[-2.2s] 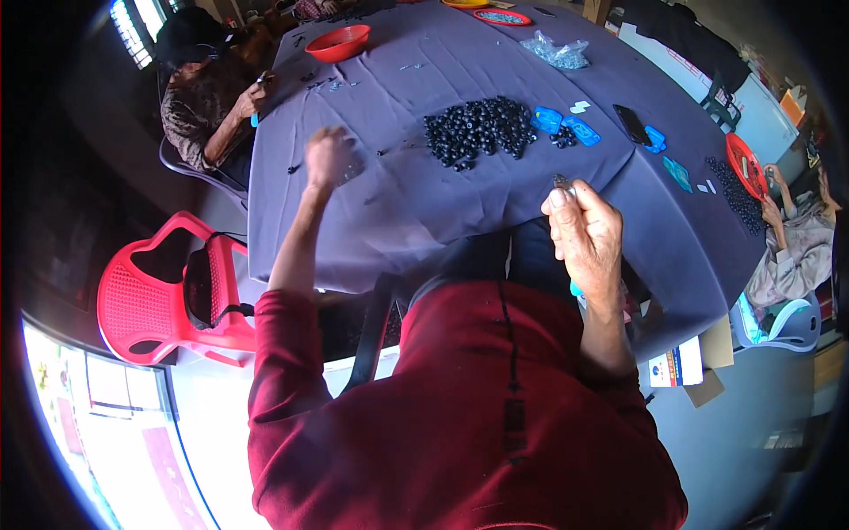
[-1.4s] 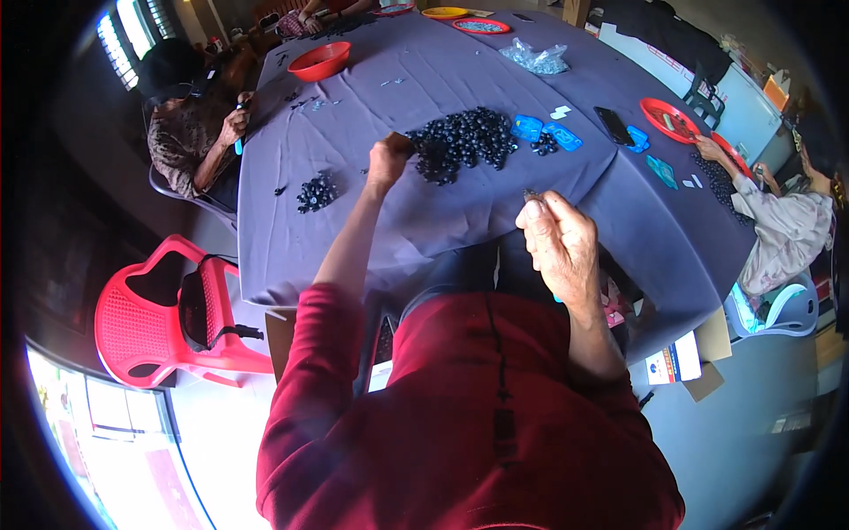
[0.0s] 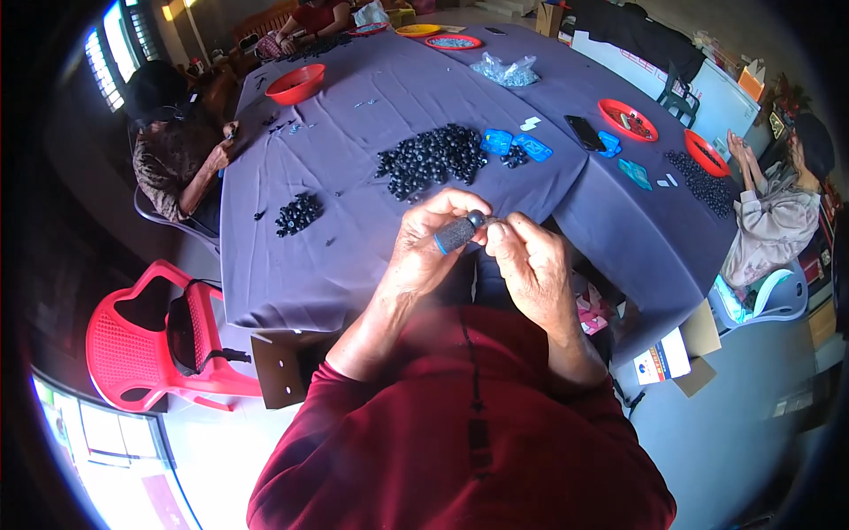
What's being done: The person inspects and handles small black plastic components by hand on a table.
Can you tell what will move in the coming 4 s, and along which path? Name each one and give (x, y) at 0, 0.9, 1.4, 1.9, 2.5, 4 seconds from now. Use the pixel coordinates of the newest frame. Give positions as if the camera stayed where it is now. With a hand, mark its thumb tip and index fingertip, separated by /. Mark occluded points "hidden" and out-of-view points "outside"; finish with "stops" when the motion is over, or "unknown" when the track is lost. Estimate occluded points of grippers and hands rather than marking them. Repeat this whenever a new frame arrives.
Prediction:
blue-handled trimming knife: (495, 223) (495, 228) (492, 229) (488, 225) (493, 224) (513, 217)
small black plastic component: (476, 219) (477, 220) (456, 214) (464, 216) (474, 218) (475, 218)
left hand: (468, 227)/(484, 209) (473, 229)/(487, 212) (423, 218)/(457, 201) (443, 221)/(473, 209) (461, 223)/(477, 209) (471, 229)/(479, 212)
right hand: (495, 229)/(495, 240) (497, 233)/(497, 250) (501, 229)/(497, 256) (494, 232)/(497, 249) (494, 229)/(500, 242) (516, 222)/(503, 243)

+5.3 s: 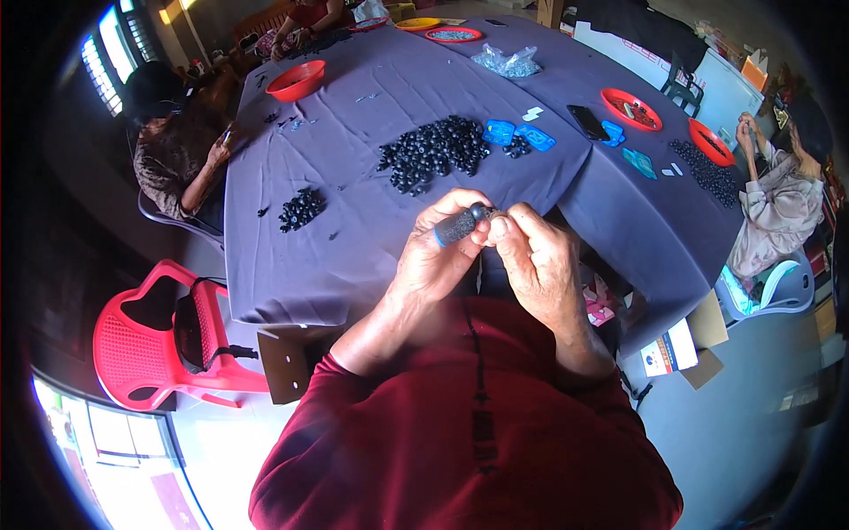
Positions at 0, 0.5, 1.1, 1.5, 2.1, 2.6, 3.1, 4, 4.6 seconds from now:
blue-handled trimming knife: (499, 216) (493, 218) (528, 234) (533, 234) (514, 207) (506, 208) (505, 197) (519, 202) (496, 215)
small black plastic component: hidden hidden hidden hidden hidden hidden (402, 154) (466, 207) (474, 211)
left hand: (462, 222)/(481, 206) (461, 218)/(484, 207) (458, 219)/(489, 223) (470, 217)/(490, 215) (292, 190)/(286, 190) (362, 165)/(357, 161) (397, 159)/(397, 157) (456, 216)/(469, 201) (449, 218)/(481, 204)
right hand: (498, 221)/(501, 231) (491, 229)/(492, 237) (490, 235)/(493, 215) (499, 224)/(504, 211) (497, 204)/(496, 211) (492, 206)/(494, 213) (499, 199)/(492, 211) (522, 205)/(509, 212) (495, 223)/(494, 233)

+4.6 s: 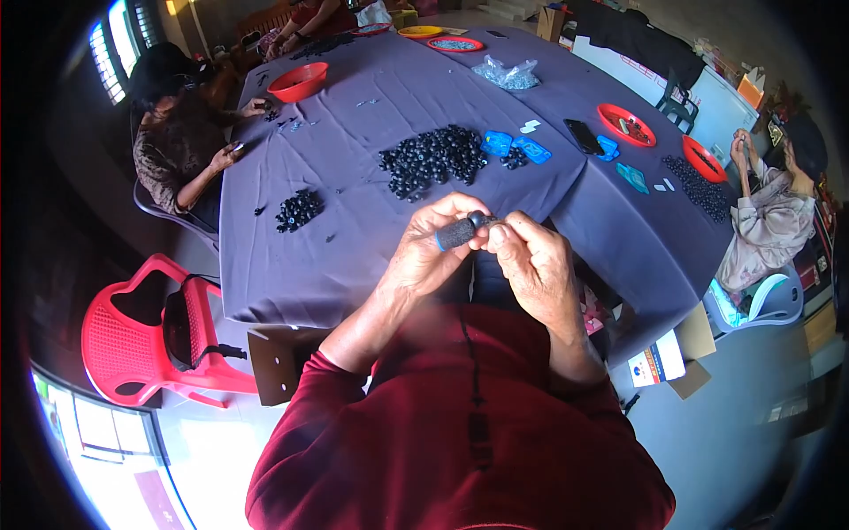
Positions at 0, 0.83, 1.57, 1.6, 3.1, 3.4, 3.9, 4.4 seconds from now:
small black plastic component: (476, 219) (480, 220) (451, 204) (451, 204) (471, 208) (475, 215) (474, 218) (482, 226)
left hand: (452, 224)/(483, 211) (467, 234)/(487, 213) (424, 201)/(452, 187) (426, 202)/(453, 187) (450, 215)/(475, 197) (459, 221)/(479, 208) (465, 226)/(479, 209) (471, 235)/(484, 217)

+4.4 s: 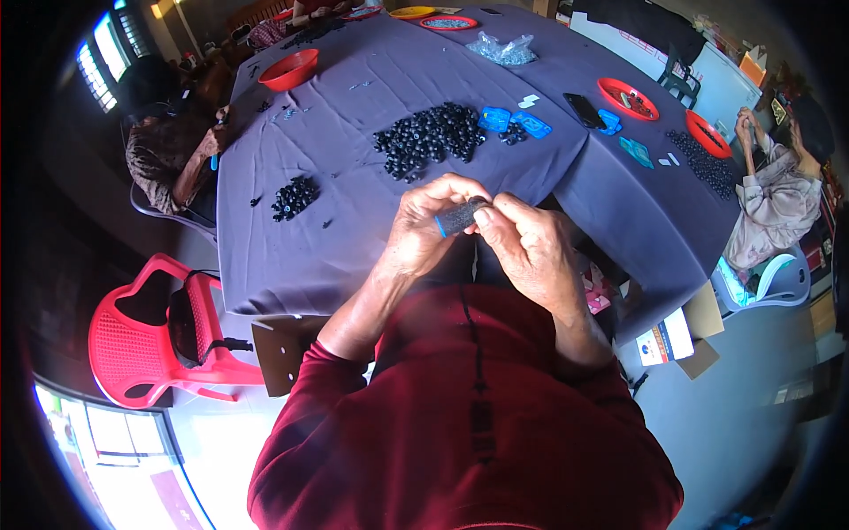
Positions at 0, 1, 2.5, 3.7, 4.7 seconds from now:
left hand: (468, 214)/(481, 195) (471, 211)/(480, 195) (380, 148)/(375, 142) (465, 200)/(476, 180) (456, 200)/(469, 182)
right hand: (484, 214)/(492, 223) (487, 203)/(491, 219) (477, 191)/(475, 214) (487, 201)/(484, 214) (488, 204)/(485, 218)

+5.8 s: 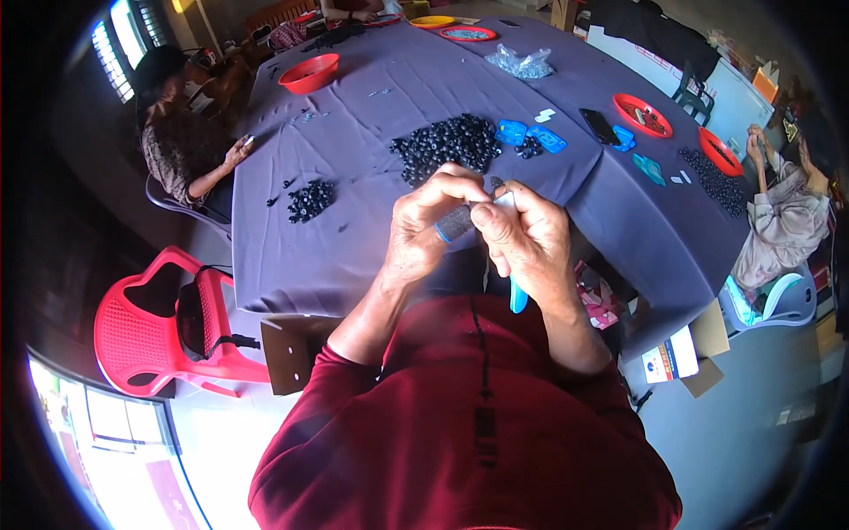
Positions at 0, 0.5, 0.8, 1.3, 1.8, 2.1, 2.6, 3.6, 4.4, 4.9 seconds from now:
blue-handled trimming knife: (505, 208) (519, 215) (518, 215) (512, 203) (493, 187) (472, 176) (475, 181) (522, 186) (494, 202) (487, 208)
small black plastic component: (475, 209) (488, 215) (488, 214) (483, 208) (434, 165) (442, 174) (453, 179) (474, 196) stops
left hand: (469, 222)/(481, 201) (484, 228)/(498, 211) (485, 221)/(497, 210) (480, 215)/(492, 199) (427, 173)/(442, 160) (433, 178)/(449, 166) (446, 184)/(458, 168) (463, 200)/(485, 191) (462, 200)/(478, 184) (465, 204)/(483, 190)
right hand: (481, 209)/(488, 224) (500, 219)/(500, 236) (498, 220)/(495, 234) (492, 207)/(496, 229) (490, 184)/(481, 211) (469, 184)/(475, 196) (475, 187)/(486, 199) (520, 189)/(511, 215) (494, 212)/(498, 217) (484, 217)/(492, 215)

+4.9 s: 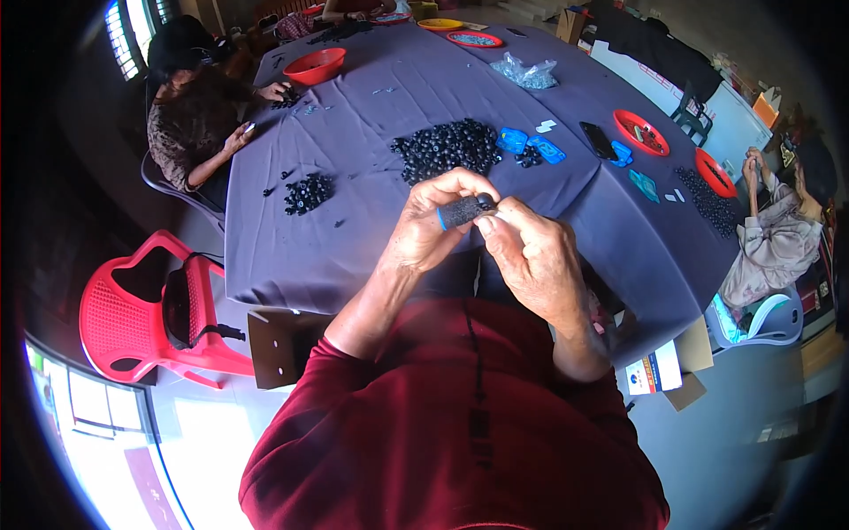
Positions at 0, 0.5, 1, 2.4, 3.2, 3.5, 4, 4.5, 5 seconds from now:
blue-handled trimming knife: (492, 212) (509, 202) (515, 201) (488, 194) (492, 196) (492, 201) (502, 190) (505, 196) (511, 210)
small black plastic component: (484, 201) (464, 200) (477, 206) (465, 188) (473, 192) (480, 197) (473, 198) (476, 195) hidden
left hand: (472, 206)/(489, 194) (421, 204)/(477, 196) (451, 206)/(485, 202) (444, 193)/(472, 179) (455, 200)/(478, 182) (466, 205)/(484, 189) (456, 202)/(487, 194) (461, 199)/(484, 186) (313, 172)/(311, 170)
right hand: (489, 221)/(496, 219) (494, 210)/(502, 216) (488, 210)/(499, 199) (489, 199)/(490, 216) (490, 201)/(502, 215) (484, 209)/(499, 219) (515, 190)/(499, 221) (482, 202)/(493, 212) (501, 206)/(500, 227)

